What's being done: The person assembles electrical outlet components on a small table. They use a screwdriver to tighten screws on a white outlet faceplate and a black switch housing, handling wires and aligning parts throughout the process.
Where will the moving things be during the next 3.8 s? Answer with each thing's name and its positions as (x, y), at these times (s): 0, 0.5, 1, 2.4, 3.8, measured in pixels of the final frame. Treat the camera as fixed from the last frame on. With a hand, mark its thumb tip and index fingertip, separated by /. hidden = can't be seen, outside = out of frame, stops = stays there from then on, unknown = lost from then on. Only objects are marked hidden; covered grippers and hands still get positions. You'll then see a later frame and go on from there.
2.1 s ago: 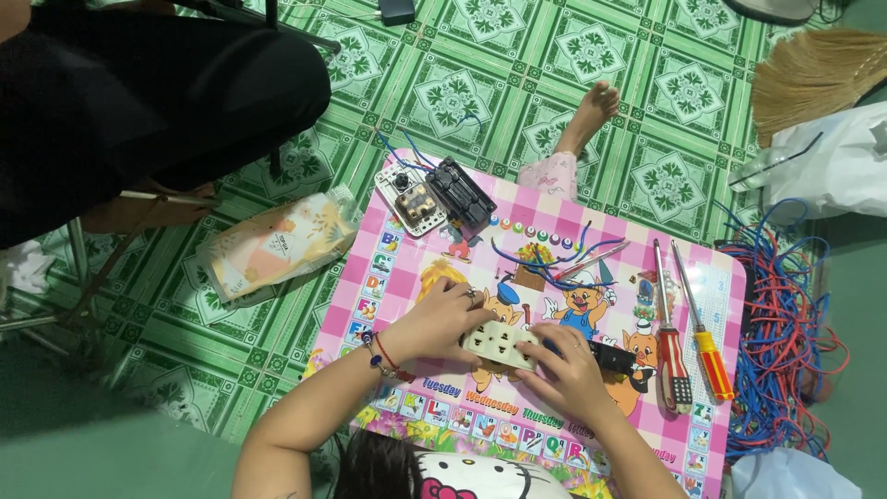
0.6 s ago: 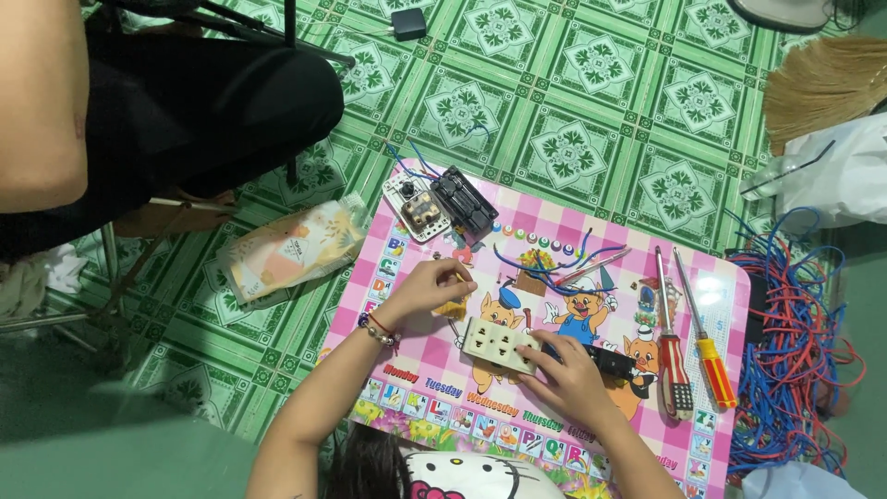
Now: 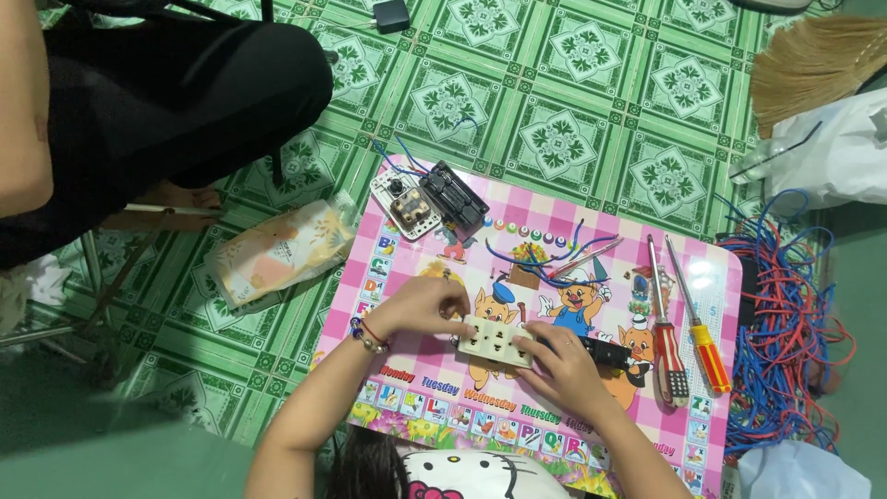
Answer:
left hand: (470, 335)/(459, 316) (473, 336)/(453, 321) (468, 322)/(459, 323) (477, 352)/(473, 327) (486, 342)/(489, 339)
right hand: (519, 369)/(516, 338) (521, 369)/(516, 339) (521, 371)/(517, 349) (516, 381)/(520, 352) (648, 385)/(681, 349)

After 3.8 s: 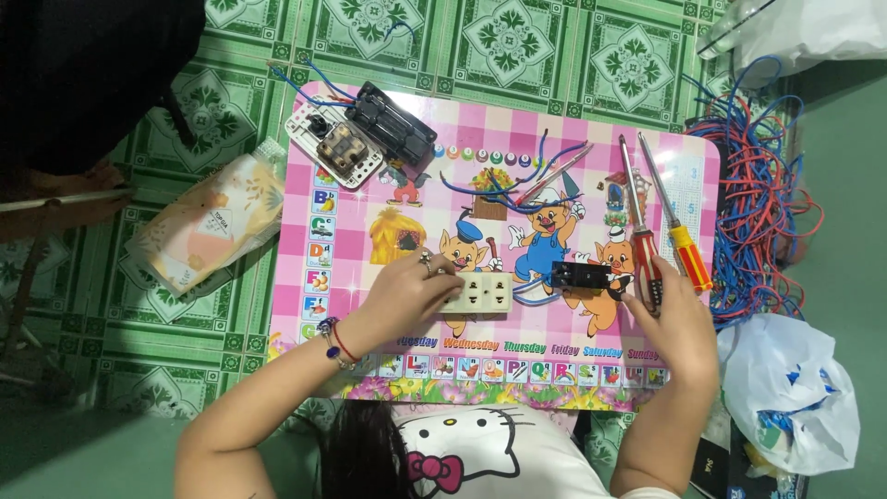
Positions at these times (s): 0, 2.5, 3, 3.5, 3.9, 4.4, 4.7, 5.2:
screwdriver with stars-and-stripes handle: (642, 238) (708, 350) (695, 351) (685, 353) (673, 352) (662, 349) (658, 351) (656, 359)
right hand: (628, 299)/(660, 258) (795, 424)/(801, 371) (751, 377)/(735, 333) (810, 321)/(818, 265) (693, 426)/(715, 350) (699, 389)/(735, 326) (719, 396)/(720, 329) (844, 426)/(711, 339)

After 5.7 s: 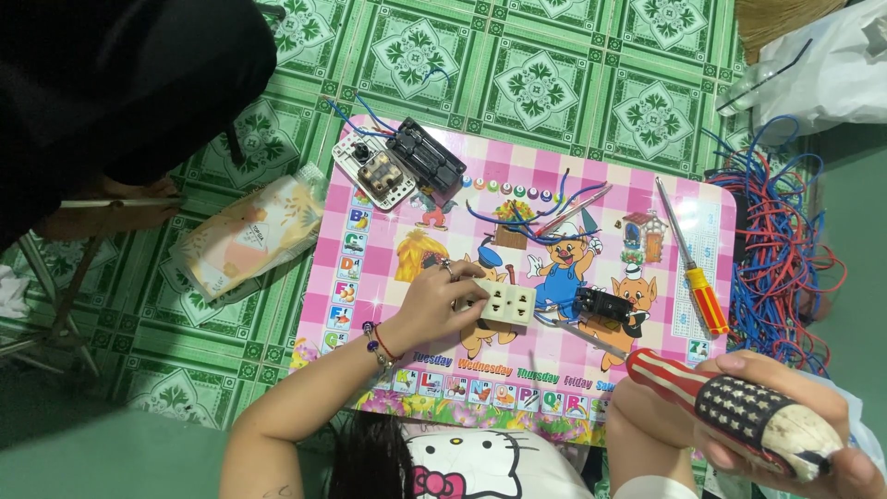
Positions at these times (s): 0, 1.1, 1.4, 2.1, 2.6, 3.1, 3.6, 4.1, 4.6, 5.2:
screwdriver with stars-and-stripes handle: (668, 378) (639, 363) (576, 321) (544, 310) (548, 312) (544, 315) (551, 313) (544, 303) (539, 308) (529, 309)
left hand: (482, 302)/(481, 299) (477, 311)/(485, 299) (474, 316)/(485, 298) (481, 325)/(486, 301) (481, 325)/(486, 301) (482, 326)/(487, 303) (495, 307)/(490, 297) (488, 297)/(492, 298) (502, 317)/(504, 298) (493, 302)/(503, 296)
right hand: (836, 449)/(721, 362) (817, 421)/(690, 345) (607, 368)/(695, 356) (557, 345)/(619, 329) (572, 359)/(631, 335) (550, 358)/(614, 341) (560, 376)/(610, 328) (564, 335)/(614, 307) (546, 340)/(609, 319) (526, 356)/(581, 327)

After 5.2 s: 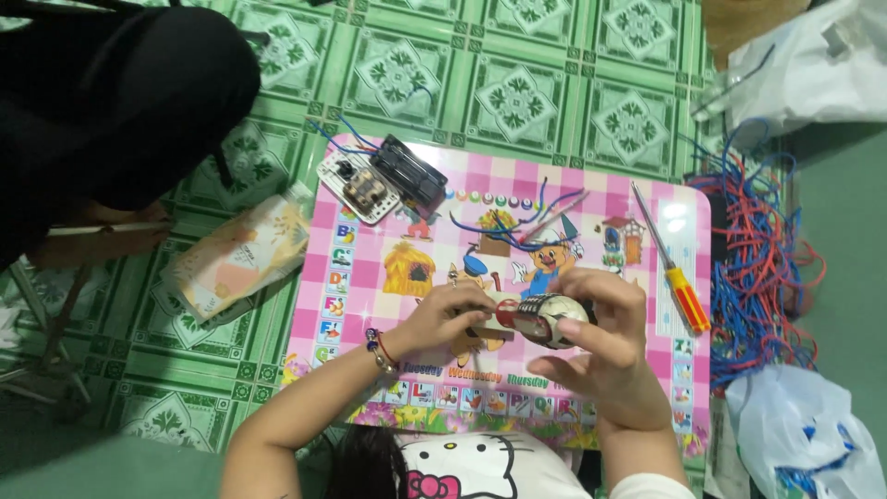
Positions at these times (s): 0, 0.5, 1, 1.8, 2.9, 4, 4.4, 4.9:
right hand: (515, 362)/(562, 328) (534, 339)/(572, 315) (534, 366)/(557, 329) (559, 334)/(558, 313) (565, 335)/(572, 305) (540, 339)/(596, 310) (552, 356)/(581, 332) (564, 366)/(602, 318)

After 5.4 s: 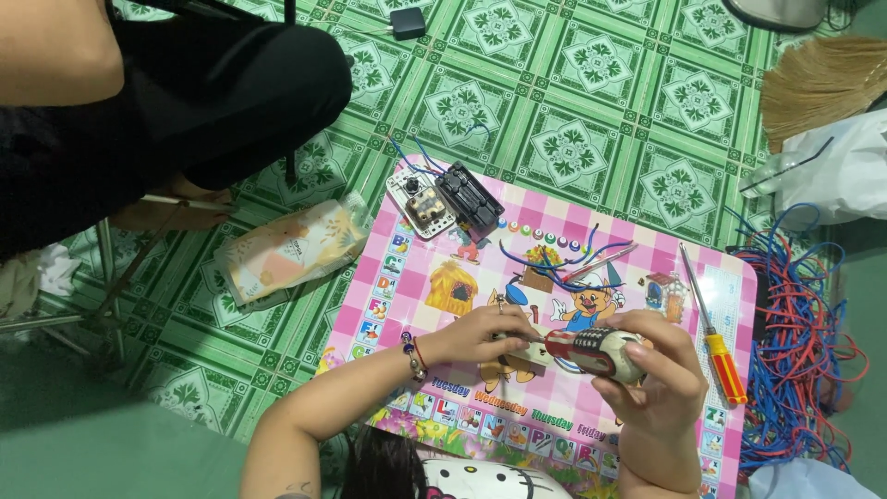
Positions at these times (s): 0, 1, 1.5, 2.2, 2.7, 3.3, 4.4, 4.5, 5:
left hand: (521, 345)/(535, 340) (518, 344)/(522, 338) (519, 344)/(525, 336) (520, 339)/(526, 341) (520, 348)/(527, 343) (519, 345)/(532, 341) (518, 350)/(542, 322) (509, 338)/(539, 314) (496, 334)/(532, 314)
right hand: (593, 381)/(635, 352) (613, 369)/(645, 344) (620, 379)/(657, 354) (623, 374)/(654, 355) (605, 376)/(654, 349) (625, 374)/(642, 325) (594, 372)/(644, 354) (603, 373)/(629, 352) (609, 406)/(623, 381)

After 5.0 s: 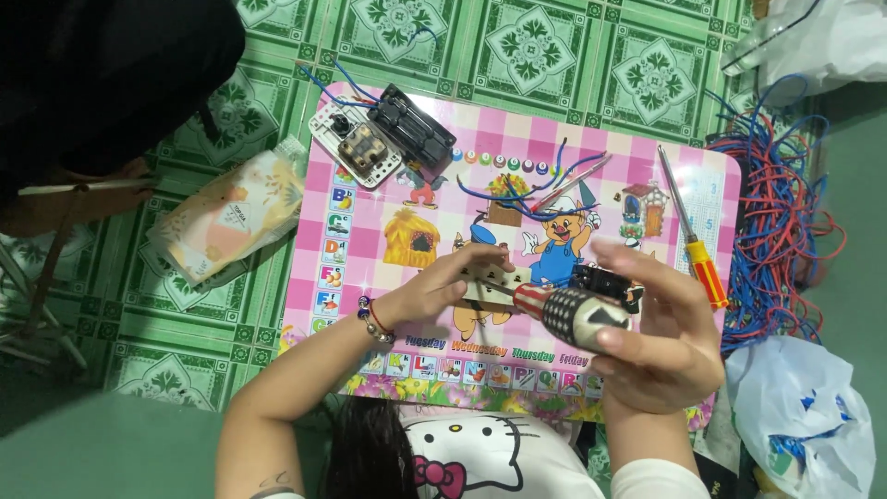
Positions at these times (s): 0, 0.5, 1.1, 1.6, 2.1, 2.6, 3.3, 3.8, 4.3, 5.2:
white outlet socket block: (493, 283) (493, 285) (479, 306) (484, 301) (490, 299) (488, 289) (491, 288) (474, 266) (465, 261) (471, 272)
screwdriver with stars-and-stripes handle: (534, 299) (552, 293) (538, 306) (537, 296) (560, 311) (583, 287) (581, 350) (626, 339) (698, 310) (666, 322)
left hand: (464, 284)/(505, 251) (463, 283)/(503, 251) (462, 277)/(502, 248) (471, 322)/(502, 264) (477, 327)/(492, 271) (481, 315)/(484, 264) (487, 314)/(488, 264) (478, 295)/(473, 246) (464, 224)/(466, 215) (467, 255)/(484, 250)
right hand: (587, 369)/(602, 339) (583, 346)/(638, 312) (572, 345)/(626, 313) (576, 328)/(613, 289) (608, 338)/(657, 312) (664, 364)/(780, 356) (687, 359)/(782, 379) (712, 407)/(805, 378) (802, 381)/outside (761, 384)/(838, 369)

